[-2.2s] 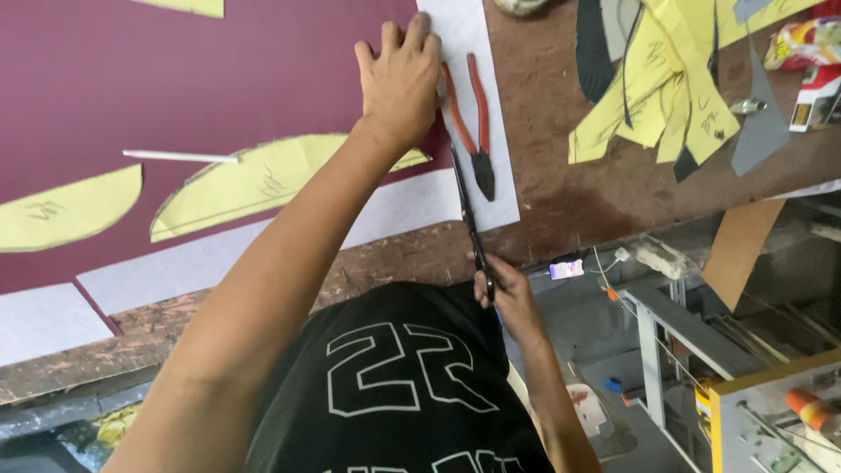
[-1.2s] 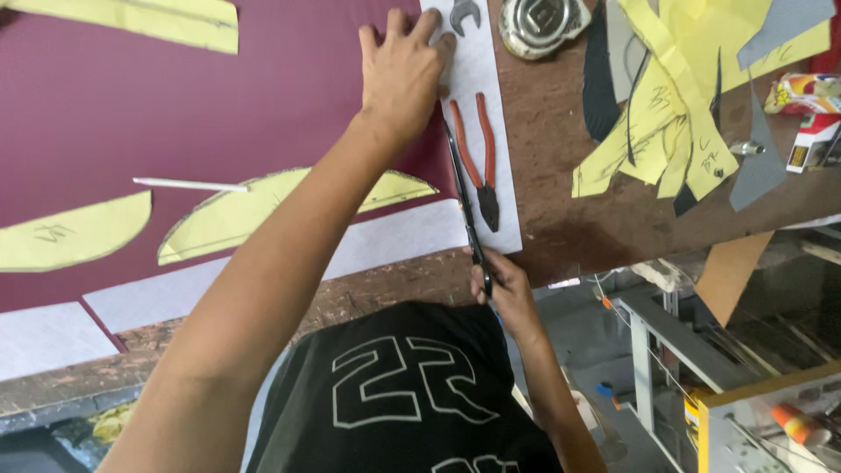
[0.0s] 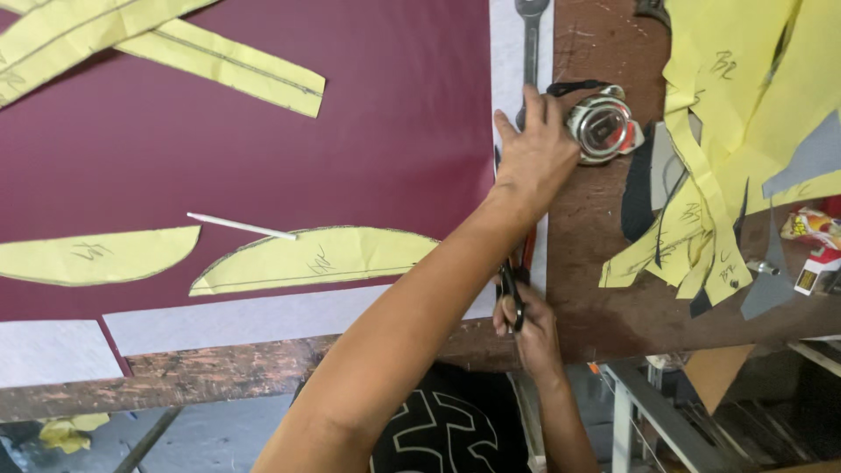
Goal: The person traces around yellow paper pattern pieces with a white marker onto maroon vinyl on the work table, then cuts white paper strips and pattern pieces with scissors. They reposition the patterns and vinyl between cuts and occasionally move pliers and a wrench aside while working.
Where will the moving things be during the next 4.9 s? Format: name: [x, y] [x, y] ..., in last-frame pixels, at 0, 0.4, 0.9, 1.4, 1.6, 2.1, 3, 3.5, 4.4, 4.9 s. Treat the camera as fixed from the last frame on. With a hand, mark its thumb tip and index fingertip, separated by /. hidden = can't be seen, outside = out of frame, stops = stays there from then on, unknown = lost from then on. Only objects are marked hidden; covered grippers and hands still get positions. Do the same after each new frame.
black scissors: [509, 282] [511, 280] [497, 171] [490, 154] [490, 131] [493, 106] [485, 105] [485, 113] [526, 267] [708, 80]
left hand: [551, 148]/[553, 121] [563, 143]/[558, 124] [559, 148]/[551, 132] [551, 146]/[547, 129] [556, 136]/[555, 125] [570, 98]/[590, 49] [562, 93]/[594, 44] [566, 82]/[588, 38] [584, 89]/[556, 12] [535, 92]/[536, 25]
right hand: [506, 301]/[494, 284] [506, 289]/[494, 285] [505, 273]/[495, 277] [498, 253]/[492, 255] [496, 234]/[488, 232] [497, 213]/[494, 225] [487, 187]/[489, 196] [502, 207]/[492, 217] [544, 306]/[528, 291] [804, 99]/[752, 114]

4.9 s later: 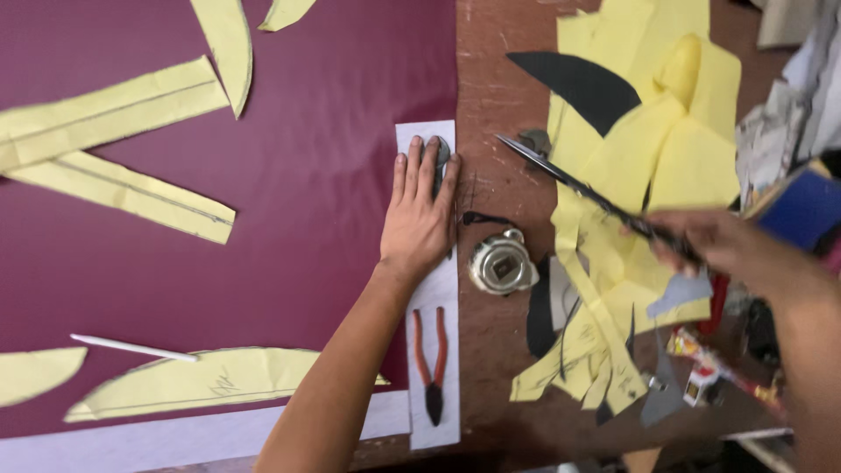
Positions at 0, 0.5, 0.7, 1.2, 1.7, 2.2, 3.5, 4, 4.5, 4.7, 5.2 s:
black scissors: [605, 204] [570, 139] [586, 130] [575, 129] [571, 126] [567, 121] [531, 124] [610, 135] [585, 314] [566, 329] [554, 332]
steel open-ended wrench: [443, 168] [443, 168] [443, 168] [443, 168] [443, 168] [443, 168] [443, 168] [443, 168] [446, 157] [451, 149] [363, 156]
left hand: [453, 209]/[452, 154] [460, 211]/[457, 161] [462, 209]/[461, 161] [464, 210]/[462, 161] [467, 208]/[464, 158] [470, 209]/[467, 159] [472, 207]/[470, 160] [467, 203]/[468, 157] [452, 181]/[454, 134] [455, 175]/[443, 142] [355, 168]/[359, 149]
right hand: [676, 233]/[641, 235] [646, 150]/[614, 145] [665, 145]/[613, 138] [644, 137]/[608, 131] [642, 138]/[613, 123] [642, 134]/[613, 119] [603, 142]/[581, 123] [685, 169]/[663, 154] [589, 374]/[591, 349] [556, 375]/[574, 352] [538, 358]/[549, 340]

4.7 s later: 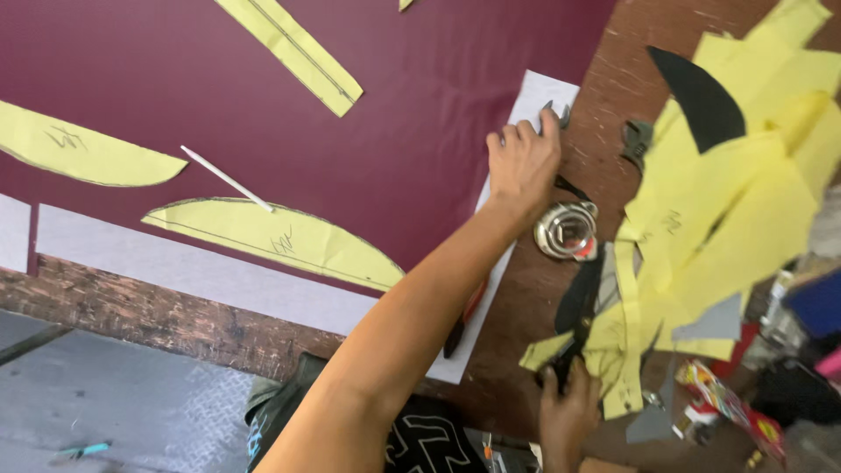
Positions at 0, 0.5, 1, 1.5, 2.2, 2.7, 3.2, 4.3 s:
black scissors: [578, 335] [583, 316] [577, 330] stops
steel open-ended wrench: [552, 121] [484, 90] [63, 109] [276, 101] [261, 106] stops
white marker: [226, 179] [226, 179] [212, 165] [401, 244] [489, 329] [524, 273] [536, 146] [551, 289]
red-handled pliers: [464, 319] [464, 319] [464, 319] [464, 319] [496, 304] [519, 331] stops
maroon vinyl strip with white backing: [499, 263] [499, 263] [499, 263] [499, 263] [499, 263] [499, 263] [469, 270] [487, 241]
left hand: [540, 151]/[543, 116] [463, 104]/[473, 89] [96, 127]/[70, 103] [272, 105]/[274, 82] [517, 87]/[535, 46] [478, 135]/[484, 131] [464, 76]/[474, 79] [413, 307]/[424, 296]
right hand: [551, 375]/[576, 361] [554, 340]/[571, 327] [243, 188]/[260, 162] [404, 263]/[400, 235] [463, 321]/[508, 309] [482, 256]/[534, 230] [510, 152]/[513, 158] [518, 270]/[523, 260]

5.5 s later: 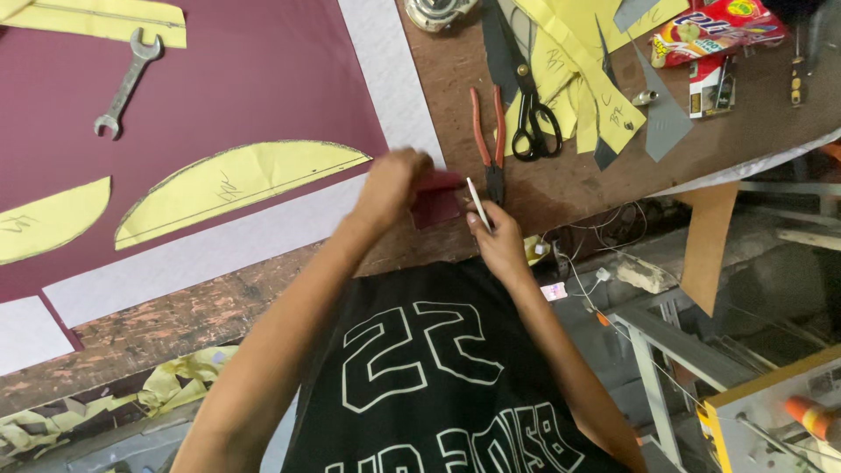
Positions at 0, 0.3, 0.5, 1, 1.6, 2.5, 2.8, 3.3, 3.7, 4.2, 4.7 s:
white marker: [478, 205] [468, 196] [480, 200] [480, 164] [513, 194] [425, 10] outside [429, 64] [457, 137] [476, 187] [466, 212]
maroon vinyl strip with white backing: [398, 92] [387, 60] [387, 60] [370, 6] outside stops
maroon vinyl strip with white backing: [440, 210] [430, 190] [430, 190] [430, 190] [433, 105] [500, 60] [409, 28] outside [395, 62] [403, 99] [402, 111]
left hand: [417, 177]/[426, 168] [354, 51]/[352, 35] [360, 137]/[369, 124] [354, 80]/[365, 58] [402, 166]/[436, 120] [468, 172]/[431, 91] [473, 88]/[436, 42] [376, 76]/[351, 57] [414, 159]/[382, 121] [434, 187]/[427, 138] [411, 199]/[414, 153]
right hand: [468, 216]/[469, 209] [468, 210]/[465, 203] [478, 221]/[480, 186] [442, 201]/[462, 184] [512, 236]/[508, 216] outside outside unknown

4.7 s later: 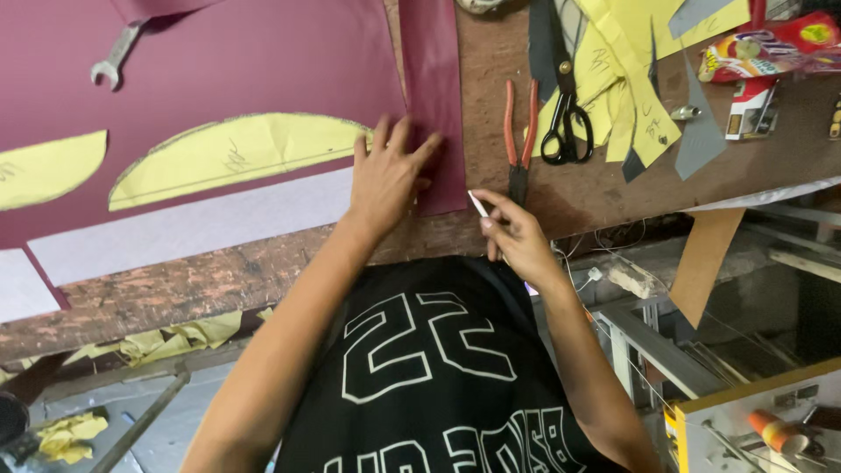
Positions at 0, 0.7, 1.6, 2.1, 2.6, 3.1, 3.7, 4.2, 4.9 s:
white marker: [480, 206] [458, 203] [464, 208] [507, 184] [465, 220] [548, 59] [456, 177] [499, 148] [213, 78]
maroon vinyl strip with white backing: [158, 7] hidden hidden outside outside hidden [365, 172] [220, 320] outside
maroon vinyl strip with white backing: [435, 99] [442, 82] [442, 82] [442, 82] [438, 56] outside [377, 183] [351, 237] outside
left hand: [425, 186]/[434, 138] [444, 208]/[468, 133] [442, 208]/[468, 129] [304, 10]/outside outside [430, 124]/[459, 123] [414, 152]/[392, 118] [406, 197]/[404, 150] [87, 203]/outside
right hand: [483, 222]/[473, 194] [471, 214]/[460, 196] [482, 225]/[473, 206] [483, 196]/[506, 164] [448, 238]/[448, 223] [545, 9]/[548, 7] [445, 181]/[438, 177] [446, 143]/[440, 109] [188, 85]/[189, 86]

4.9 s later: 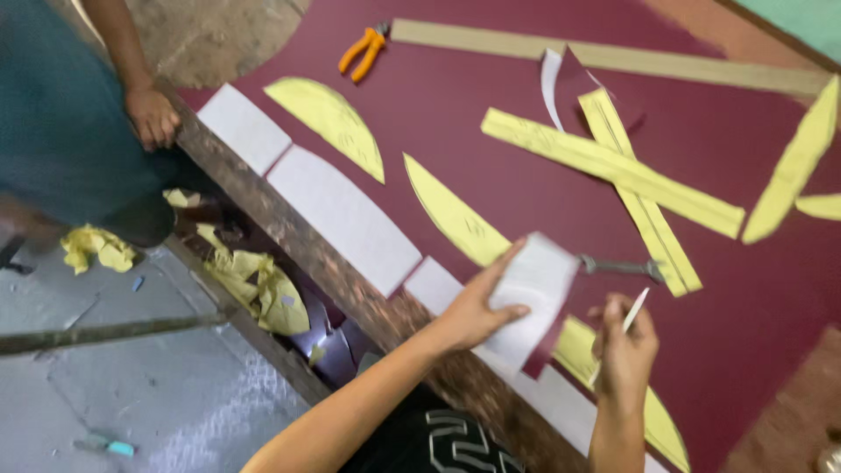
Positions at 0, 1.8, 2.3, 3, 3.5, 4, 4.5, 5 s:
white marker: [628, 322] hidden hidden [679, 418] [684, 442] [631, 396] [615, 358] [406, 200]
left hand: [526, 311]/[523, 241] [550, 397]/[571, 393] [549, 380]/[568, 369] [557, 378]/[566, 346] [562, 381]/[567, 343] [452, 373]/[448, 349] [353, 290]/[351, 269] [282, 127]/[282, 112]

